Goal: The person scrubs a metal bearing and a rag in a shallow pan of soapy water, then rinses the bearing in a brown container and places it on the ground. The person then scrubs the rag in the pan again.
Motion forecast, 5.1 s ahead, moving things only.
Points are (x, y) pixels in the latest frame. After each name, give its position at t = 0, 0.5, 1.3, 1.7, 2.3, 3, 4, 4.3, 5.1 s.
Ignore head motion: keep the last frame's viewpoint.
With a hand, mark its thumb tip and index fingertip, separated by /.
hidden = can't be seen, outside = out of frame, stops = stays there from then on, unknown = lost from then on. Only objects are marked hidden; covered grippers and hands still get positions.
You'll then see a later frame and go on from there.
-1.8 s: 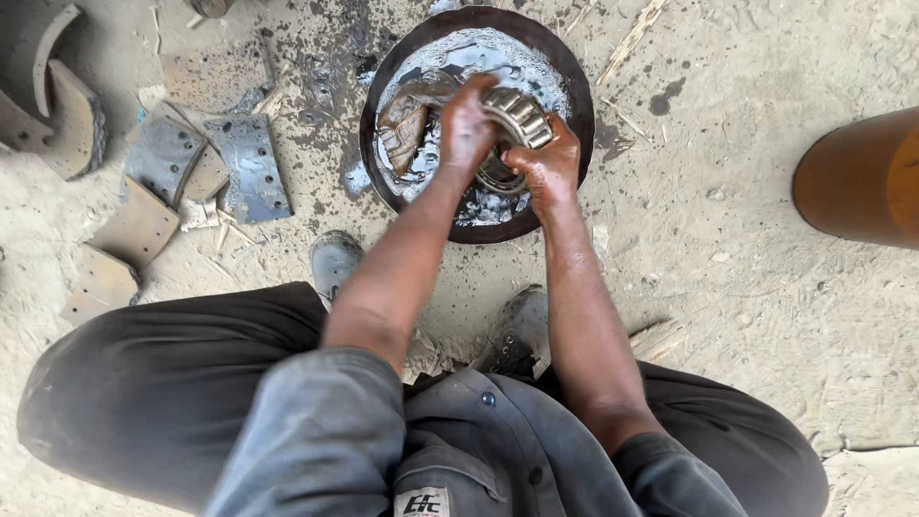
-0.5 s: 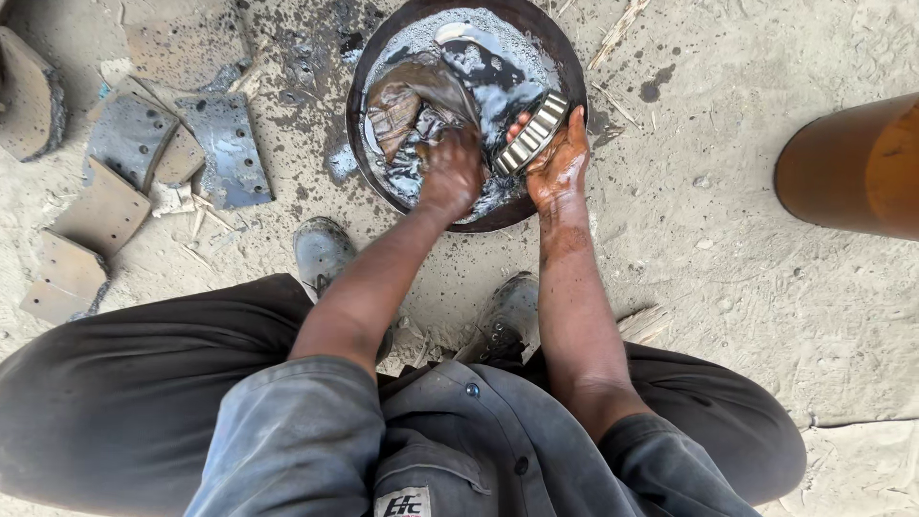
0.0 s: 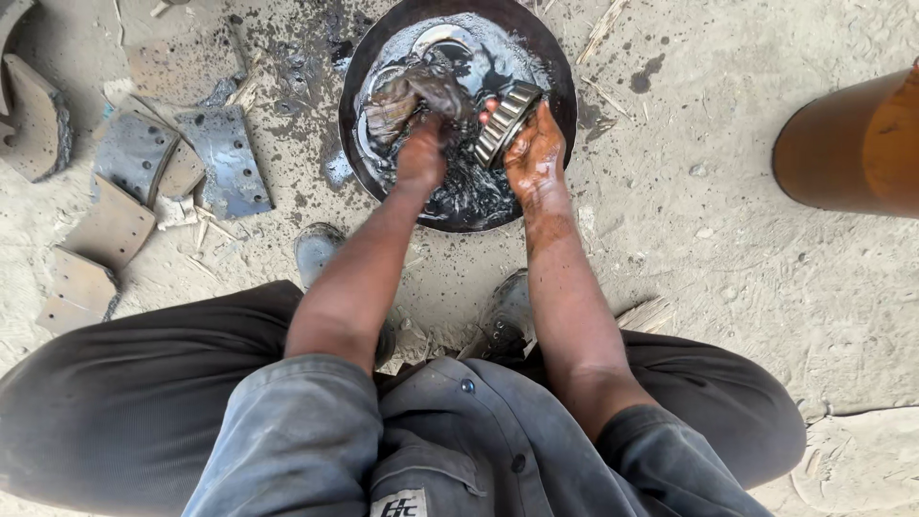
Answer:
metal tapered roller bearing: (507, 124) (515, 119) (484, 137) (499, 126) (503, 125) (505, 132) (510, 131) (507, 130) (500, 137)
wet brown rag: (418, 98) (424, 105) (426, 108) (400, 95) (404, 110) (403, 108) (408, 108) (405, 104) (401, 111)
left hand: (440, 147)/(448, 132) (485, 147)/(518, 127) (442, 90)/(441, 75) (396, 32)/(379, 10) (460, 168)/(470, 147) (473, 116)/(472, 105) (494, 133)/(514, 107) (475, 116)/(498, 98) (467, 107)/(461, 94)
right hand: (549, 96)/(511, 88) (572, 104)/(521, 97) (499, 150)/(517, 130) (516, 134)/(549, 108) (524, 137)/(547, 104) (513, 139)/(529, 110) (511, 140)/(525, 105) (522, 145)/(528, 105) (519, 138)/(524, 96)

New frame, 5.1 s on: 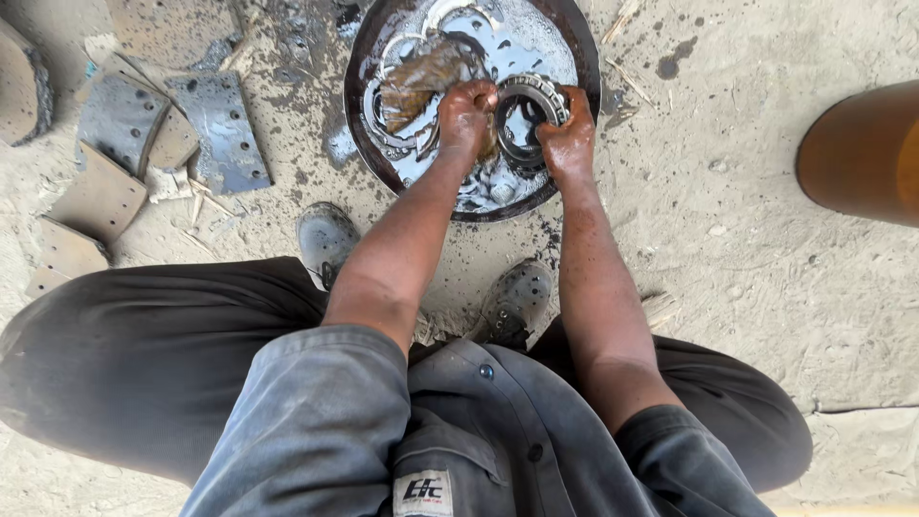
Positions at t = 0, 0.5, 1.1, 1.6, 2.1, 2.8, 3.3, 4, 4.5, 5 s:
metal tapered roller bearing: (530, 121) (530, 143) (528, 132) (521, 131) (526, 115) (532, 129) (526, 119) (524, 138) (507, 120) (509, 138)
left hand: (495, 86)/(492, 72) (527, 95)/(533, 96) (540, 83)/(546, 75) (498, 87)/(499, 83) (550, 111)/(553, 97) (537, 90)/(554, 92) (496, 73)/(502, 74) (518, 105)/(514, 88) (530, 116)/(534, 101) (520, 104)/(542, 87)
right hand: (549, 124)/(559, 81) (569, 76)/(539, 107) (573, 85)/(545, 94) (555, 97)/(540, 108) (568, 95)/(550, 100) (572, 94)/(554, 96) (571, 91)/(548, 101) (540, 79)/(532, 107) (553, 89)/(537, 93) (553, 98)/(534, 98)

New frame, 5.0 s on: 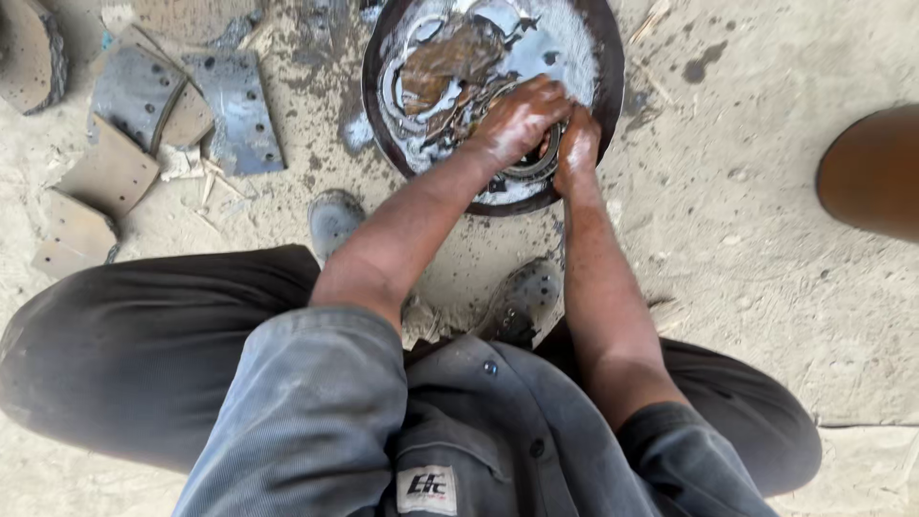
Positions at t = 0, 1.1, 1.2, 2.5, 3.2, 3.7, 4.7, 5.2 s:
metal tapered roller bearing: (528, 139) (550, 117) (549, 118) (566, 122) (552, 124) (556, 125) (461, 119) (478, 111)
wet brown rag: (454, 72) (454, 76) (444, 83) (468, 79) (466, 78) (470, 81) (441, 186) (441, 186)
left hand: (543, 105)/(567, 90) (473, 124)/(475, 102) (492, 83)/(495, 78) (546, 98)/(564, 91) (534, 83)/(540, 87) (475, 146)/(474, 138) (431, 56)/(453, 74) (473, 55)/(486, 76)
right hand: (576, 102)/(557, 101) (565, 118)/(592, 93) (566, 118)/(587, 97) (572, 135)/(590, 100) (566, 136)/(585, 101) (570, 134)/(597, 106) (510, 90)/(489, 91) (584, 141)/(572, 147)

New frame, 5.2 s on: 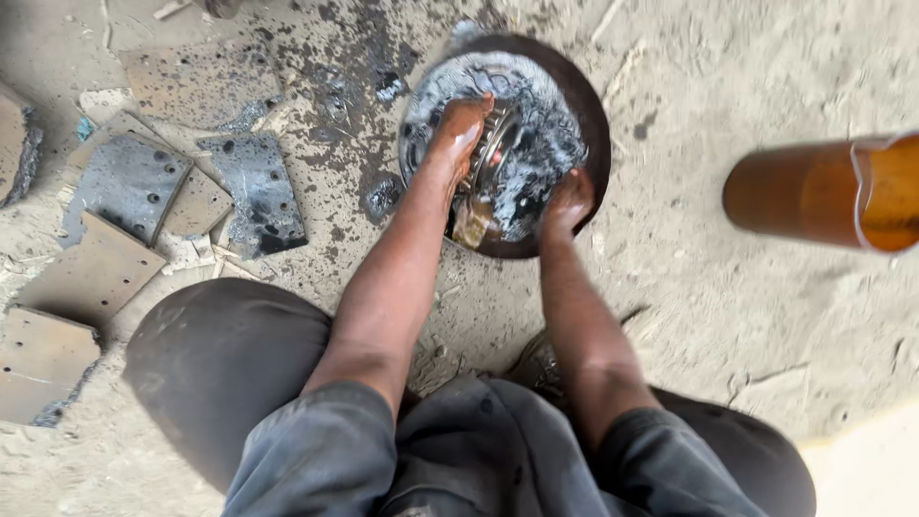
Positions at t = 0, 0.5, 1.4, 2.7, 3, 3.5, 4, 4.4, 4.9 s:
metal tapered roller bearing: (491, 148) (486, 144) (521, 141) (555, 130) (530, 143) (551, 144) (546, 125) (518, 131) (507, 125)
wet brown rag: (474, 220) (474, 220) (474, 220) (474, 220) (474, 220) (474, 220) (474, 220) (474, 220) (510, 203)
left hand: (487, 102)/(495, 119) (486, 85)/(497, 108) (586, 125)/(537, 69) (583, 112)/(575, 83) (557, 100)/(548, 93) (555, 86)/(549, 76) (510, 93)/(505, 90) (503, 79)/(518, 103) (503, 66)/(512, 98)
right hand: (576, 166)/(562, 172) (538, 133)/(524, 109) (554, 107)/(549, 91) (543, 128)/(545, 118) (540, 128)/(548, 103) (550, 137)/(544, 141) (591, 108)/(559, 107) (552, 121)/(541, 123) (508, 200)/(518, 187)

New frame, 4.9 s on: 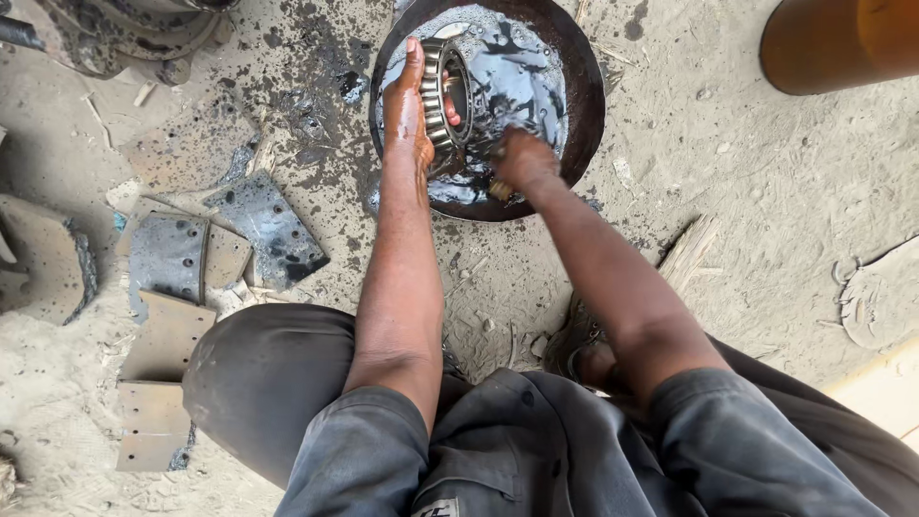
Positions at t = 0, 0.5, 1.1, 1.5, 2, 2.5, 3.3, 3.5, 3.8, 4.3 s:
metal tapered roller bearing: (447, 98) (453, 89) (448, 108) (442, 129) (456, 125) (478, 139) (489, 104) (477, 118) (498, 85) (477, 123)
wet brown rag: (491, 172) (477, 169) (516, 142) (473, 125) (492, 100) (481, 101) (501, 108) (478, 108) (482, 98) (483, 143)
left hand: (411, 42)/(445, 67) (389, 46)/(434, 60) (399, 64)/(435, 81) (443, 92)/(445, 108) (438, 76)/(453, 114) (511, 93)/(484, 127) (500, 49)/(502, 81) (478, 29)/(480, 79) (484, 42)/(480, 68) (459, 41)/(467, 91)
right hand: (493, 168)/(504, 150) (490, 168)/(491, 143) (534, 152)/(540, 138) (456, 124)/(470, 96) (477, 105)/(470, 77) (498, 120)/(485, 85) (494, 79)/(501, 44) (462, 90)/(464, 48) (479, 70)/(485, 52) (479, 79)/(481, 54)

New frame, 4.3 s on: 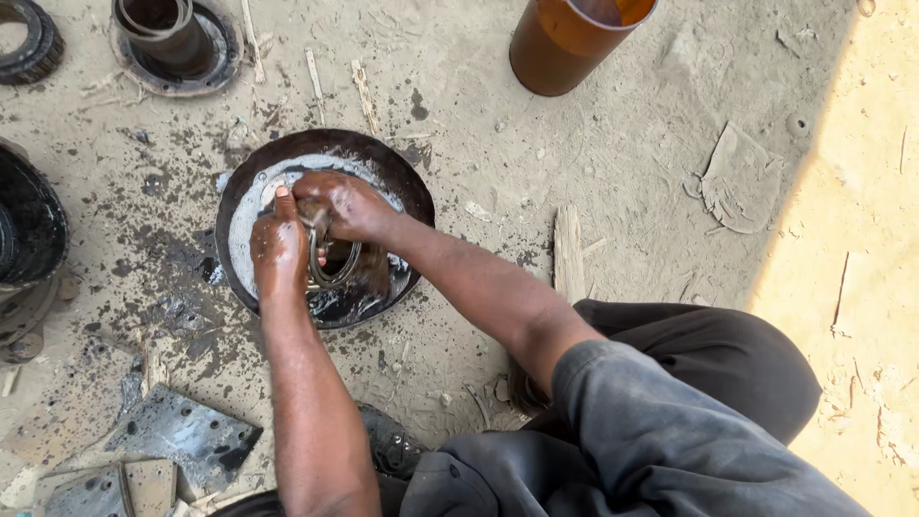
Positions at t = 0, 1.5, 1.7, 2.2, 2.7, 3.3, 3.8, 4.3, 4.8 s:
metal tapered roller bearing: (330, 247) (343, 225) (329, 202) (318, 188) (339, 210) (344, 205) (329, 190) (272, 177) (342, 181)
wet brown rag: (352, 256) (343, 205) (324, 174) (354, 222) (347, 189) (353, 225) (358, 189) (374, 233) (375, 265)
left hand: (273, 198)/(307, 228) (282, 183)/(320, 207) (282, 181)/(301, 189) (254, 192)/(288, 188) (298, 178)/(318, 195) (281, 177)/(311, 194) (271, 173)/(288, 178) (215, 204)/(242, 197) (282, 197)/(301, 201)
right hand: (317, 210)/(308, 191) (328, 193)/(320, 176) (334, 172)/(326, 163) (330, 193)/(326, 184) (338, 180)/(332, 162) (341, 184)/(341, 159) (331, 188)/(335, 139) (362, 229)/(360, 200) (379, 139)/(360, 169)

